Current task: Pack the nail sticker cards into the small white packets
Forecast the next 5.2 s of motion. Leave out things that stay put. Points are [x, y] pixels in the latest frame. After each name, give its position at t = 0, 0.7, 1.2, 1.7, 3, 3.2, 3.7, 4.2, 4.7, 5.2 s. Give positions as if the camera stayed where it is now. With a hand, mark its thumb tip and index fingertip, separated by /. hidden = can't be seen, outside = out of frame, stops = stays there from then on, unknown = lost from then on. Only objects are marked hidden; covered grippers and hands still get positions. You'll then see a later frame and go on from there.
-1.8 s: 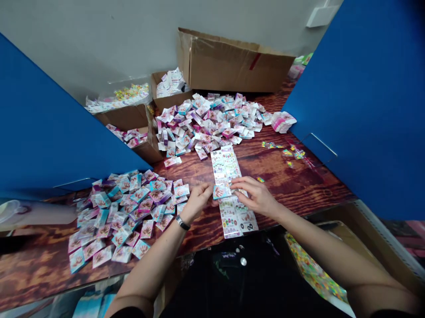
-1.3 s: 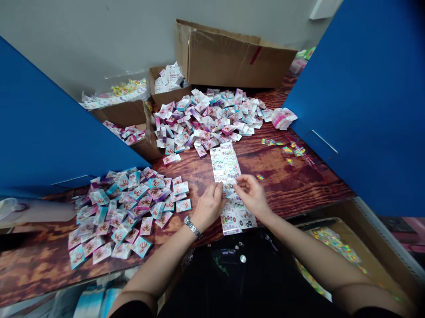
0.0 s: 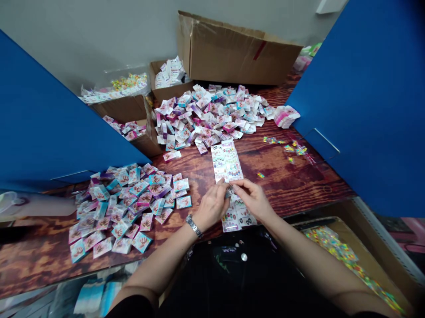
small blue and white packet: [230, 190] [228, 191] [229, 192] [228, 194] [218, 196] [191, 186] [162, 162] stops
nail sticker card: hidden hidden hidden hidden hidden [228, 217] [228, 217] [230, 198] [223, 197] [229, 195]
left hand: [227, 198]/[230, 182] [227, 199]/[225, 179] [228, 199]/[225, 178] [224, 199]/[224, 179] [218, 200]/[215, 182] [196, 192]/[189, 172] [226, 205]/[225, 197] [226, 192]/[232, 191] [227, 209]/[231, 192] [230, 199]/[233, 200]
right hand: [233, 187]/[229, 185] [234, 189]/[229, 187] [236, 194]/[231, 185] [232, 194]/[230, 184] [222, 201]/[219, 181] [232, 185]/[227, 168] [238, 181]/[233, 177] [238, 191]/[231, 188] [230, 205]/[222, 200] [234, 194]/[232, 195]

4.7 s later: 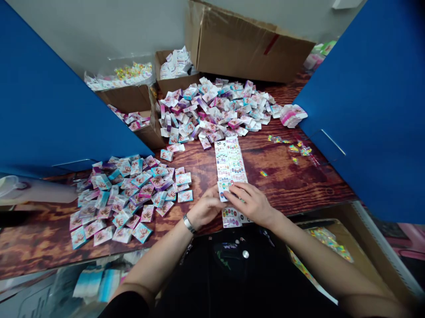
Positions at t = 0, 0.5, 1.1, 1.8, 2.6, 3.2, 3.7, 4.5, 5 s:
small purple and white packet: hidden hidden hidden [205, 136] [207, 150] [221, 171] [225, 176] [232, 183] [235, 184]
nail sticker card: [226, 193] [232, 192] [262, 172] [254, 183] [256, 182] [237, 170] [234, 177] hidden hidden
small yellow wrapped trinket: [264, 173] [264, 173] hidden hidden hidden hidden [235, 178] hidden hidden
left hand: [231, 205]/[235, 188] [233, 195]/[236, 196] [230, 189]/[231, 186] [214, 142]/[203, 140] [210, 154]/[205, 147] [220, 167]/[218, 167] [227, 173]/[225, 170] [233, 191]/[234, 175] [233, 192]/[236, 175]
right hand: [234, 201]/[225, 196] [237, 190]/[236, 191] [263, 173]/[264, 173] [257, 182]/[257, 184] [258, 183]/[258, 185] [249, 176]/[242, 169] [241, 182]/[234, 177] [237, 185]/[238, 181] [238, 185]/[242, 177]

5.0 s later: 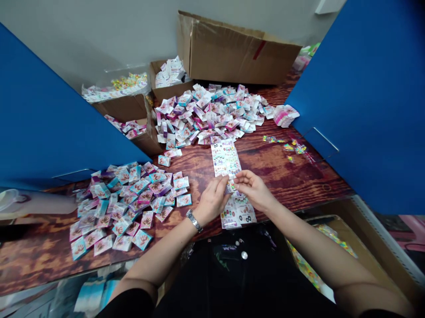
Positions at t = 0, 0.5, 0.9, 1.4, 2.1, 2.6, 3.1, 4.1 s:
left hand: [229, 193]/[231, 177] [229, 194]/[234, 179] [230, 195]/[234, 183] [231, 195]/[234, 183] [230, 193]/[228, 174] [229, 194]/[225, 174] [228, 192]/[223, 172] [221, 200]/[219, 189]
right hand: [234, 186]/[237, 178] [234, 187]/[233, 180] [234, 187]/[233, 178] [235, 187]/[235, 178] [230, 186]/[229, 179] [231, 186]/[228, 180] [235, 189]/[227, 181] [236, 178]/[232, 172]

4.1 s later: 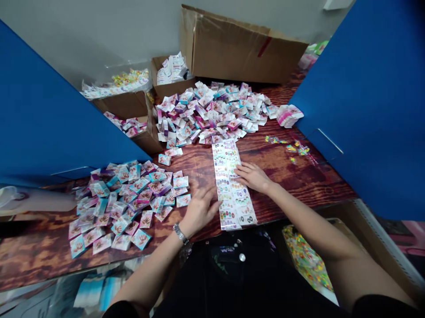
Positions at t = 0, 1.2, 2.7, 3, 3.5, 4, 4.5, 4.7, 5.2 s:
small pink and white packet: [173, 152] [173, 152] [173, 152] [173, 152] [174, 152] [174, 153] [194, 155] [205, 171] [211, 183]
nail sticker card: [228, 216] [230, 192] [261, 134] [250, 158] [253, 169] [260, 163] [258, 165] [264, 161] [251, 169]
left hand: [222, 202]/[220, 190] [233, 198]/[237, 189] [215, 195]/[211, 194] [217, 194]/[216, 196] [177, 154]/[171, 149] [180, 156]/[171, 153] [199, 160]/[190, 155] [208, 177]/[202, 166] [214, 190]/[208, 176]
right hand: [238, 179]/[234, 173] [236, 196]/[231, 190] [263, 135]/[260, 134] [253, 158]/[250, 156] [257, 170]/[253, 167] [266, 166]/[263, 164] [260, 165]/[260, 166] [265, 162]/[266, 163] [254, 167]/[255, 168]

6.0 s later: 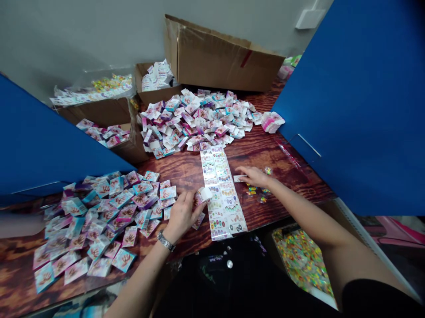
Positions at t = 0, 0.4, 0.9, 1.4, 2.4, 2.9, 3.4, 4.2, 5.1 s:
small pink and white packet: [203, 195] [211, 195] [209, 200] [212, 201] [214, 202] [214, 202] [214, 202] [198, 205] hidden
nail sticker card: [239, 178] [224, 186] [215, 195] hidden hidden hidden hidden hidden hidden
nail sticker card: [220, 226] [220, 226] [220, 226] [220, 226] [220, 226] [220, 226] [220, 226] [220, 226] [220, 208]
left hand: [204, 203]/[199, 191] [211, 203]/[206, 191] [213, 208]/[210, 194] [214, 207]/[212, 192] [215, 207]/[216, 194] [213, 208]/[212, 189] [213, 206]/[210, 187] [197, 209]/[192, 188] [217, 201]/[220, 198]
right hand: [240, 177]/[236, 175] [229, 187]/[224, 184] [223, 202]/[213, 205] [219, 197]/[216, 191] [223, 200]/[217, 194] [217, 201]/[216, 195] [218, 201]/[212, 195] [215, 199]/[207, 187] [228, 207]/[220, 204]

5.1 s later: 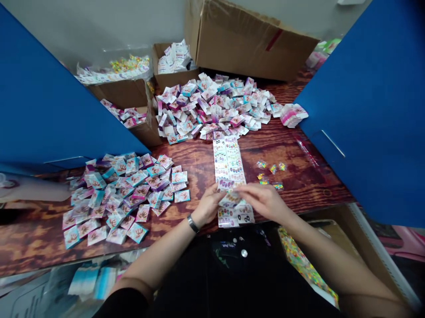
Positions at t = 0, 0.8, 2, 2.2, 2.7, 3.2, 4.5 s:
small pink and white packet: hidden hidden hidden [205, 125] [203, 167] [203, 175] [217, 184]
nail sticker card: [230, 197] [230, 193] [254, 165] [252, 165] [251, 166] [236, 171] [225, 184]
left hand: [230, 189]/[232, 187] [230, 197]/[233, 200] [210, 130]/[207, 124] [211, 129]/[210, 127] [205, 168]/[202, 161] [200, 174]/[208, 170] [219, 192]/[219, 178]
right hand: [241, 195]/[233, 192] [231, 195]/[227, 188] [256, 165]/[256, 165] [254, 165]/[253, 165] [253, 167]/[252, 164] [240, 174]/[238, 168] [230, 189]/[221, 187]

